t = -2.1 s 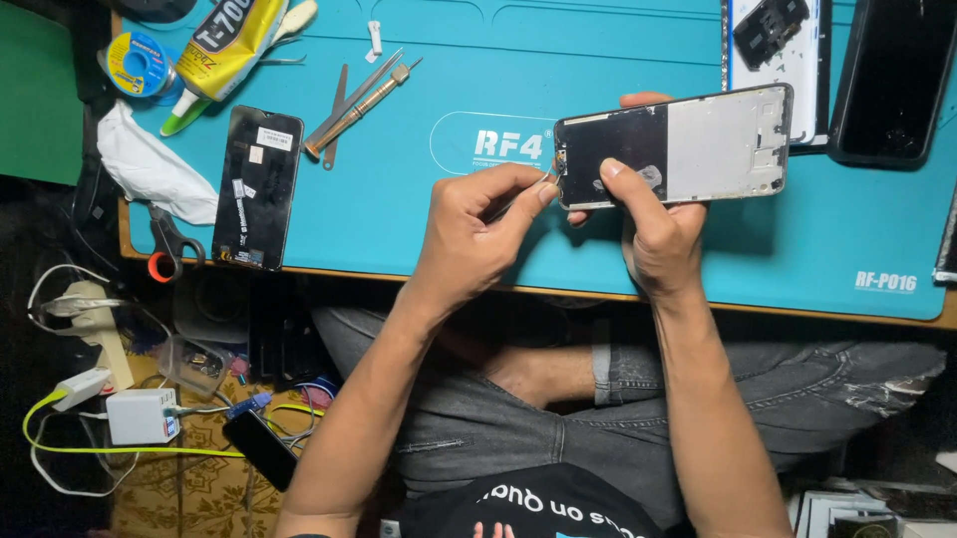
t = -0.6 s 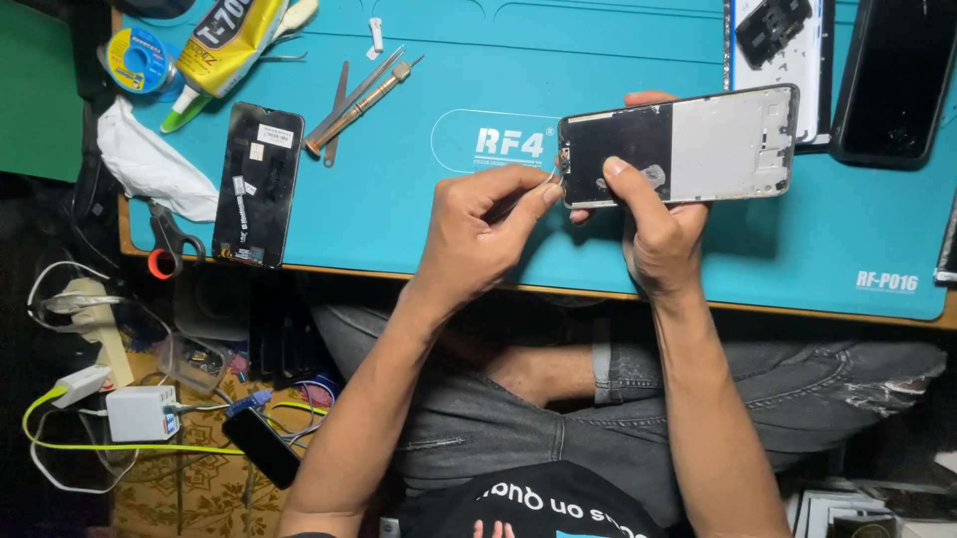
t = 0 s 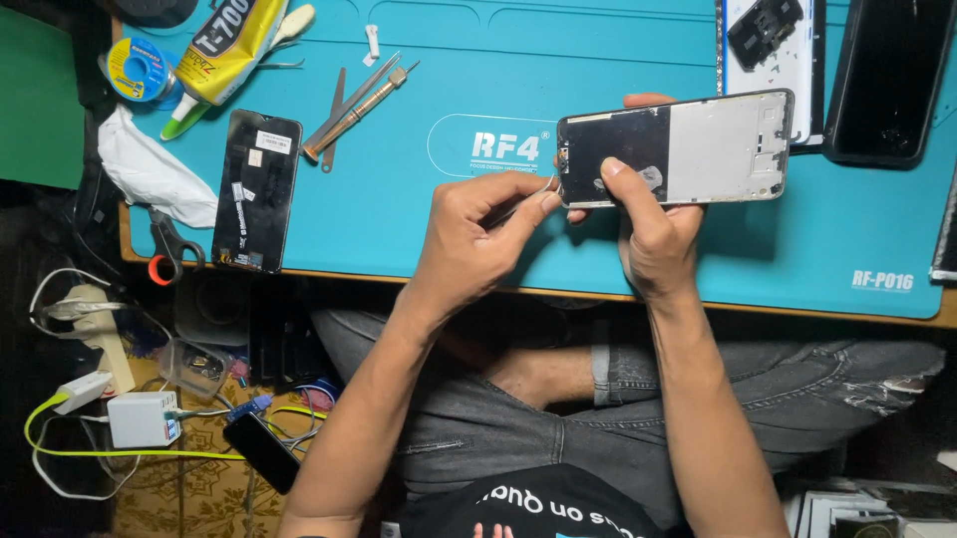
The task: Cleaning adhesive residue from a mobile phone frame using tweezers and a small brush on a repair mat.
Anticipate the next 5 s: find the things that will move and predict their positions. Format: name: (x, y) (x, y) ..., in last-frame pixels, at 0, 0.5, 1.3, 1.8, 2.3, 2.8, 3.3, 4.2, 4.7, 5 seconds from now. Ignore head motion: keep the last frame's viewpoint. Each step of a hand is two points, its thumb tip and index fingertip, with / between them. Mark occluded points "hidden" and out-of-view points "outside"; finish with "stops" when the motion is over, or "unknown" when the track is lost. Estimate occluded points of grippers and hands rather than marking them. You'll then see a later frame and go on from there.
black and silver phone frame: (674, 151) (677, 146) (680, 145) (681, 163) (664, 172) (654, 172) (690, 155) (683, 156) (672, 160) (676, 160)
curved silver tweezers: (513, 206) (511, 206) (521, 202) (512, 174) (524, 164) (534, 156) (508, 190) (512, 206) (509, 200) (508, 198)
left hand: (549, 206)/(559, 194) (548, 198)/(561, 184) (555, 184)/(568, 195) (550, 167)/(562, 155) (549, 152)/(561, 153) (552, 154)/(550, 158) (535, 171)/(545, 172) (542, 183)/(563, 162) (552, 168)/(571, 156) (556, 168)/(572, 161)
right hand: (612, 173)/(635, 98) (614, 169)/(636, 95) (619, 157)/(639, 93) (609, 156)/(657, 96) (594, 159)/(631, 108) (585, 162)/(624, 112) (624, 145)/(666, 87) (618, 147)/(659, 86) (621, 154)/(656, 96) (611, 152)/(649, 93)

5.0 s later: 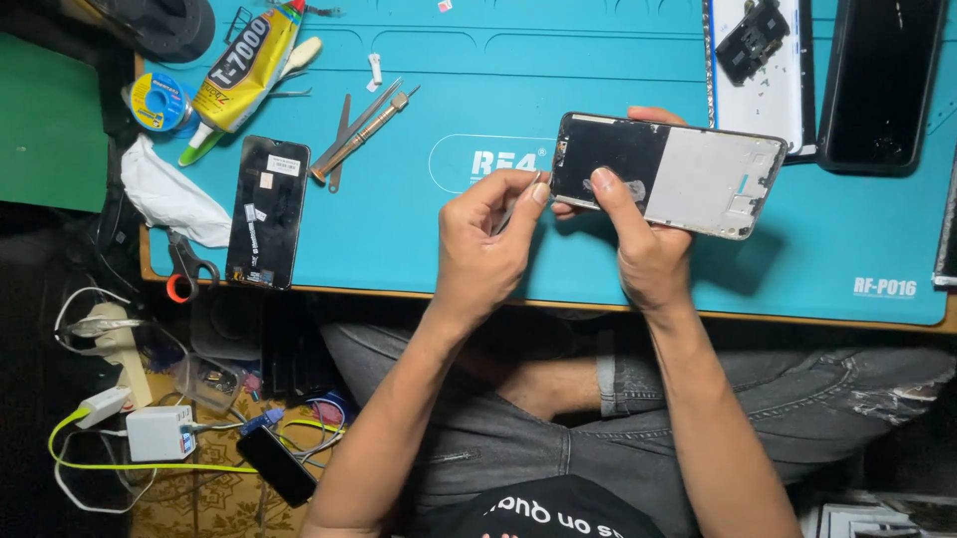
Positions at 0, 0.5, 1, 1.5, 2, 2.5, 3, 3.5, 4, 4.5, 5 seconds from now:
right hand: (603, 168)/(638, 111) (607, 169)/(639, 113) (604, 172)/(639, 116) (602, 170)/(634, 112) (602, 171)/(631, 116) (582, 179)/(621, 132) (577, 178)/(619, 132) (594, 168)/(614, 122) (601, 166)/(622, 119) (575, 178)/(614, 133) (605, 165)/(645, 109)

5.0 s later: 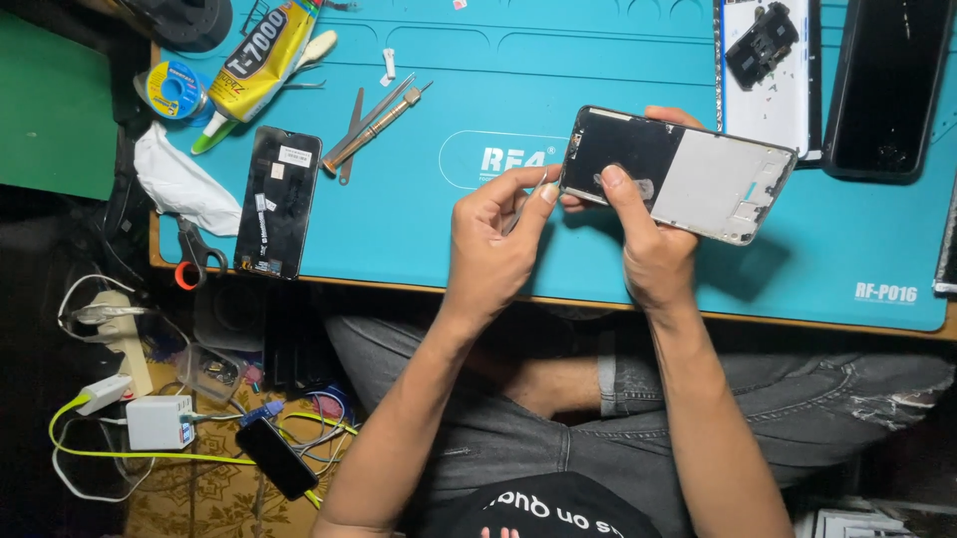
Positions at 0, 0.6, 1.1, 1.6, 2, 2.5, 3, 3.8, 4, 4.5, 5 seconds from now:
curved silver tweezers: (517, 214) (499, 213) (491, 220) (490, 216) (516, 226) (511, 222) (519, 224) (517, 219) (512, 211) stops
left hand: (561, 187)/(575, 167) (531, 189)/(552, 185) (524, 199)/(529, 192) (521, 191)/(537, 190) (551, 209)/(556, 189) (551, 201)/(557, 192) (558, 204)/(569, 183) (560, 200)/(571, 179) (563, 189)/(576, 180) (553, 200)/(567, 183) (552, 198)/(562, 172)
right hand: (611, 164)/(651, 111) (620, 164)/(631, 120) (618, 172)/(657, 113) (614, 171)/(652, 112) (607, 180)/(647, 109) (606, 178)/(647, 112) (620, 165)/(658, 106) (620, 164)/(648, 108) (613, 163)/(629, 113) (621, 160)/(655, 101) (624, 153)/(640, 104)

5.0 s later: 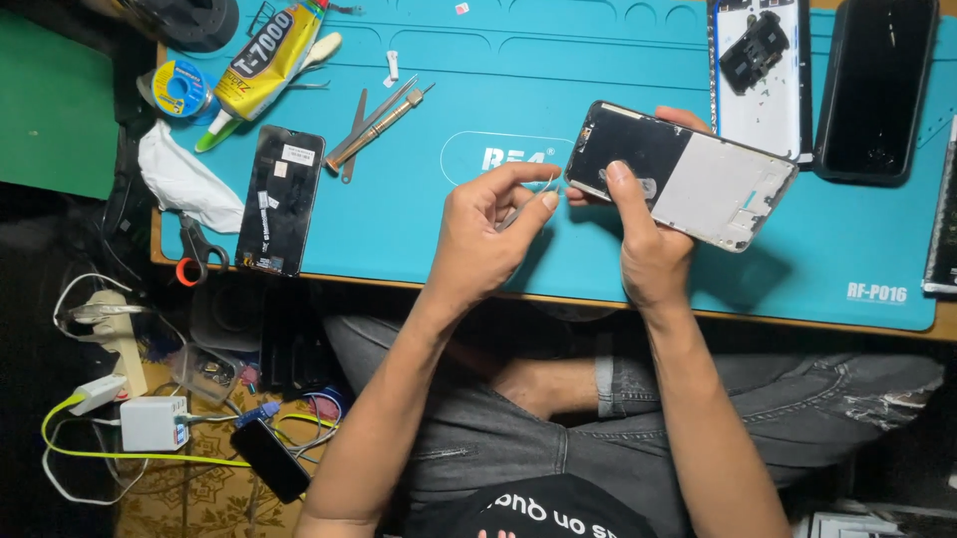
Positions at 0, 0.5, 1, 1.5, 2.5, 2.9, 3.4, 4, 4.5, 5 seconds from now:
black and silver phone frame: (680, 175) (666, 184) (671, 181) (666, 181) (629, 167) (661, 149) (660, 155) (660, 153) (689, 156) (697, 181)
curved silver tweezers: (516, 212) (519, 216) (519, 216) (520, 215) (472, 124) (495, 152) (490, 159) stops
green and cream toothbrush: (265, 94) (265, 94) (265, 94) (265, 94) (265, 94) (265, 94) (265, 94) (262, 62) (459, 229) (539, 295)
left hand: (548, 200)/(557, 175) (553, 200)/(560, 187) (561, 195)/(568, 178) (556, 188)/(566, 194) (502, 111)/(513, 102) (500, 156)/(506, 134) (354, 94)/(348, 70) outside (491, 198)/(512, 134) (568, 288)/(605, 263)
right hand: (617, 156)/(632, 110) (593, 172)/(641, 131) (596, 172)/(646, 127) (597, 175)/(646, 125) (685, 151)/(602, 131) (713, 145)/(649, 97) (705, 158)/(653, 101) (702, 161)/(653, 94) (765, 155)/(685, 94) (812, 179)/(687, 126)

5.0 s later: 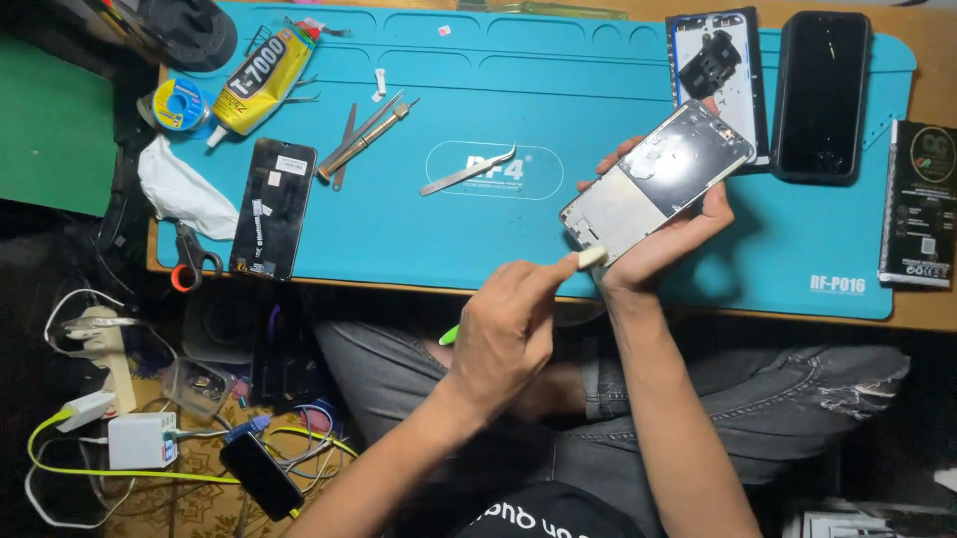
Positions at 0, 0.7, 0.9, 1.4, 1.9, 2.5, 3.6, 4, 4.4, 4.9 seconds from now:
black and silver phone frame: (656, 184) (655, 190) (653, 189) (634, 189) (629, 194) (617, 196) (647, 191) (664, 197) stops
green and cream toothbrush: (520, 294) (491, 256) (498, 266) (489, 204) (509, 143) (508, 119) (476, 240) (499, 262) (486, 248) (485, 250)
left hand: (547, 287)/(580, 262) (516, 249)/(546, 226) (524, 257)/(564, 235) (515, 189)/(536, 168) (540, 145)/(569, 141) (547, 120)/(566, 124) (499, 241)/(541, 217) (525, 270)/(558, 233) (512, 254)/(535, 214) (518, 258)/(535, 217)
right hand: (752, 178)/(645, 137) (714, 190)/(704, 106) (739, 179)/(641, 148) (719, 167)/(645, 116) (708, 160)/(625, 136) (690, 159)/(606, 138) (723, 178)/(651, 136) (731, 204)/(705, 138) (741, 213)/(735, 131) (730, 210)/(723, 126)

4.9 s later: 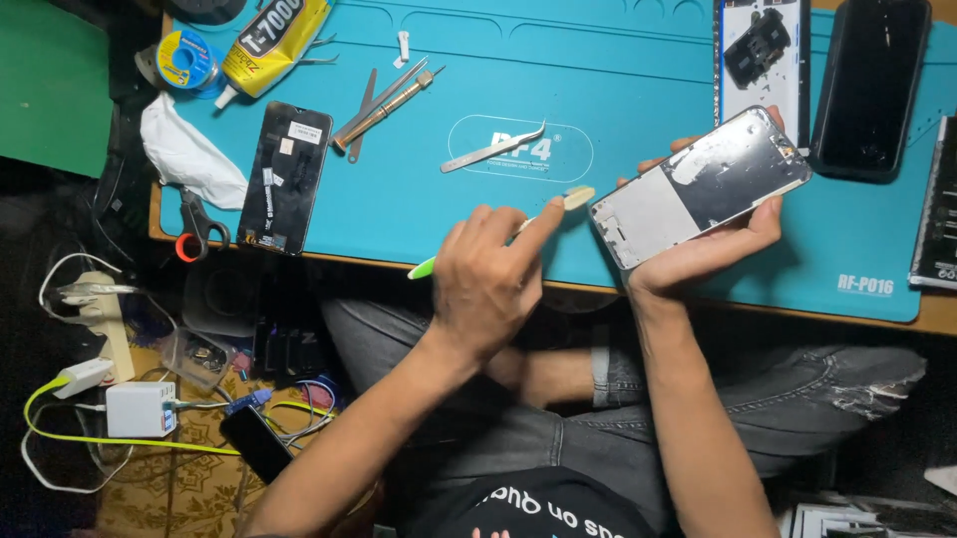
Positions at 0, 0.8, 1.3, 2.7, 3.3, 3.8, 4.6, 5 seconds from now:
black and silver phone frame: (698, 188) (696, 188) (690, 190) (712, 191) (701, 190) (701, 193) (685, 193) (666, 199)
green and cream toothbrush: (502, 233) (520, 235) (545, 224) (525, 253) (507, 235) (519, 247) (532, 230) (532, 237)
left hand: (535, 242)/(558, 200) (541, 244)/(572, 205) (562, 227)/(594, 190) (547, 256)/(588, 231) (525, 235)/(568, 206) (539, 259)/(568, 217) (547, 239)/(585, 198) (547, 232)/(596, 204)
right hand: (771, 203)/(769, 108) (777, 201)/(761, 109) (764, 196)/(744, 109) (805, 195)/(730, 143) (781, 202)/(759, 118) (774, 208)/(759, 114) (757, 196)/(738, 109) (734, 188)/(703, 108)

